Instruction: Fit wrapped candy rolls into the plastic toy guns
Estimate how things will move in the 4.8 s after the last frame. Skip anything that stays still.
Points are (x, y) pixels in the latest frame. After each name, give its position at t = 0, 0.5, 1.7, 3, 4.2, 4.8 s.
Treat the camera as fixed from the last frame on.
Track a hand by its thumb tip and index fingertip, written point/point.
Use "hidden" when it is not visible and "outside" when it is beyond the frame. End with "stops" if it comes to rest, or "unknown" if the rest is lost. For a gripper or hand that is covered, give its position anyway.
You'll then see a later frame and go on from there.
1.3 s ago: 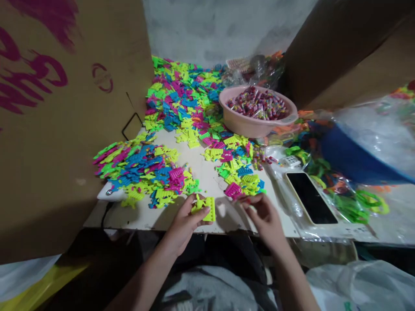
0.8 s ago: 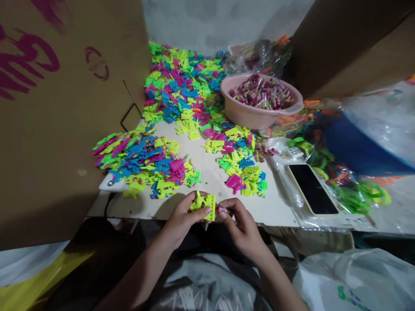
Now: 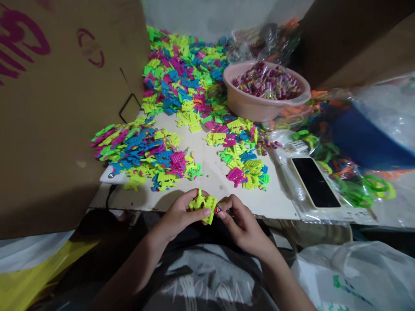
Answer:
yellow plastic toy gun: hidden hidden hidden hidden (219, 182) (212, 192)
wrapped candy roll: hidden hidden hidden hidden (250, 184) (226, 198)
left hand: (215, 210)/(208, 202) (213, 211)/(207, 204) (210, 204)/(208, 197) (207, 135)/(213, 127) (230, 182)/(222, 176) (219, 197)/(218, 190)
right hand: (220, 212)/(224, 216) (218, 217)/(222, 221) (214, 211)/(209, 189) (259, 154)/(258, 151) (255, 181)/(251, 179) (233, 204)/(228, 207)

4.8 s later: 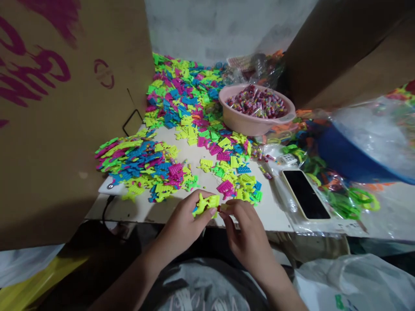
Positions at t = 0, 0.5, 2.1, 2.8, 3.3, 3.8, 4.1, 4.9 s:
yellow plastic toy gun: (207, 203) (205, 214) (203, 221) hidden hidden hidden hidden hidden
wrapped candy roll: (220, 209) (216, 214) (216, 225) hidden hidden hidden hidden hidden
yellow plastic toy gun: (207, 164) (207, 164) (207, 164) (207, 164) (211, 164) (213, 179) (216, 202) (209, 216)
wrapped candy roll: hidden hidden hidden hidden hidden (264, 171) (234, 202) (223, 224)
left hand: (213, 208)/(212, 201) (213, 216)/(210, 209) (213, 223)/(205, 218) (160, 150)/(160, 151) (208, 167)/(210, 161) (217, 176)/(215, 173) (221, 201)/(214, 191) (216, 217)/(209, 208)
right hand: (226, 214)/(221, 218) (221, 214)/(218, 224) (218, 229)/(218, 237) unknown

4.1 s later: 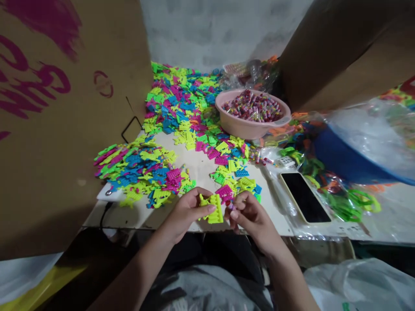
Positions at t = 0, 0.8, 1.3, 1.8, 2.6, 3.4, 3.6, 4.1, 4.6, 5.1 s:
yellow plastic toy gun: (212, 207) (205, 223) (202, 215) hidden hidden hidden hidden hidden hidden hidden
wrapped candy roll: (231, 207) (220, 230) (215, 220) hidden hidden hidden hidden hidden hidden hidden
pink plastic toy gun: hidden hidden hidden hidden hidden (220, 208) (217, 212) (208, 221) (206, 219) (202, 220)
wrapped candy roll: hidden hidden hidden hidden hidden (233, 217) (230, 222) (224, 227) (221, 226) (216, 226)
left hand: (217, 207)/(211, 196) (213, 223)/(206, 213) (200, 212)/(202, 205) (170, 166)/(172, 164) (224, 168)/(224, 163) (227, 207)/(222, 199) (224, 214)/(218, 204) (217, 218)/(211, 212) (213, 218)/(207, 214) (207, 220)/(202, 219)
right hand: (232, 212)/(237, 210) (222, 229)/(224, 234) (221, 217)/(220, 217) (259, 166)/(257, 161) (260, 185)/(266, 181) (234, 222)/(229, 218) (228, 226)/(225, 221) (222, 231)/(220, 229) (222, 231)/(222, 233) (219, 233)/(218, 239)

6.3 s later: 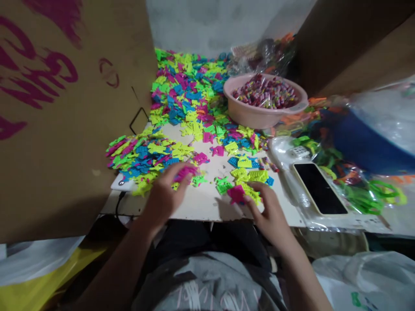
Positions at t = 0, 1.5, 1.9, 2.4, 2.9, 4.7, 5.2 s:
green plastic toy gun: (224, 185) (216, 181) (215, 188) (212, 194) (216, 207) hidden (155, 152)
wrapped candy roll: hidden hidden hidden (231, 199) (233, 211) hidden hidden
left hand: (190, 174)/(193, 169) (217, 186)/(219, 180) (219, 184)/(213, 181) (224, 197)/(218, 189) (226, 208)/(224, 201) (160, 148)/(162, 138) (187, 163)/(187, 153)
right hand: (246, 198)/(245, 189) (278, 179)/(276, 178) (255, 171)/(248, 169) (238, 202)/(230, 194) (233, 214)/(235, 216) unknown

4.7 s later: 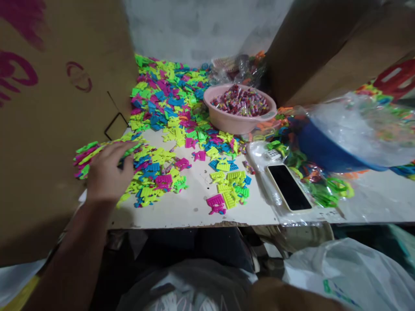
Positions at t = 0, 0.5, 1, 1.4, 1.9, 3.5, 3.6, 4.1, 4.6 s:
yellow plastic toy gun: (218, 177) (218, 177) (218, 177) (214, 175) (203, 180) (189, 216) (188, 217) (163, 165) hidden
wrapped candy roll: hidden hidden hidden hidden (253, 160) (209, 221) (209, 222) hidden hidden
left hand: (134, 155)/(139, 144) (166, 169)/(166, 159) (223, 184)/(224, 175) (212, 179)/(216, 175) (204, 188)/(200, 187) (203, 219)/(201, 216) (203, 221)/(199, 218) (161, 169)/(171, 160) (127, 163)/(138, 153)

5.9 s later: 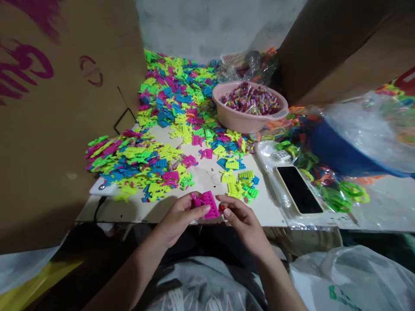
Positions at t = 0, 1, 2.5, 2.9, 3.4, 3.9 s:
pink plastic toy gun: (206, 205) (199, 223) (200, 236) (196, 236) (197, 239) (196, 240)
wrapped candy roll: (223, 208) (214, 226) (218, 242) (212, 244) stops
left hand: (213, 206)/(209, 201) (210, 224)/(204, 226) (211, 237)/(203, 241) (213, 237)/(201, 237) (214, 240)/(200, 239) (214, 239)/(199, 243)
right hand: (223, 208)/(218, 201) (213, 232)/(220, 239) (217, 245)/(220, 257) (213, 249)/(215, 256) (214, 250)/(217, 257) (215, 251)/(213, 263)

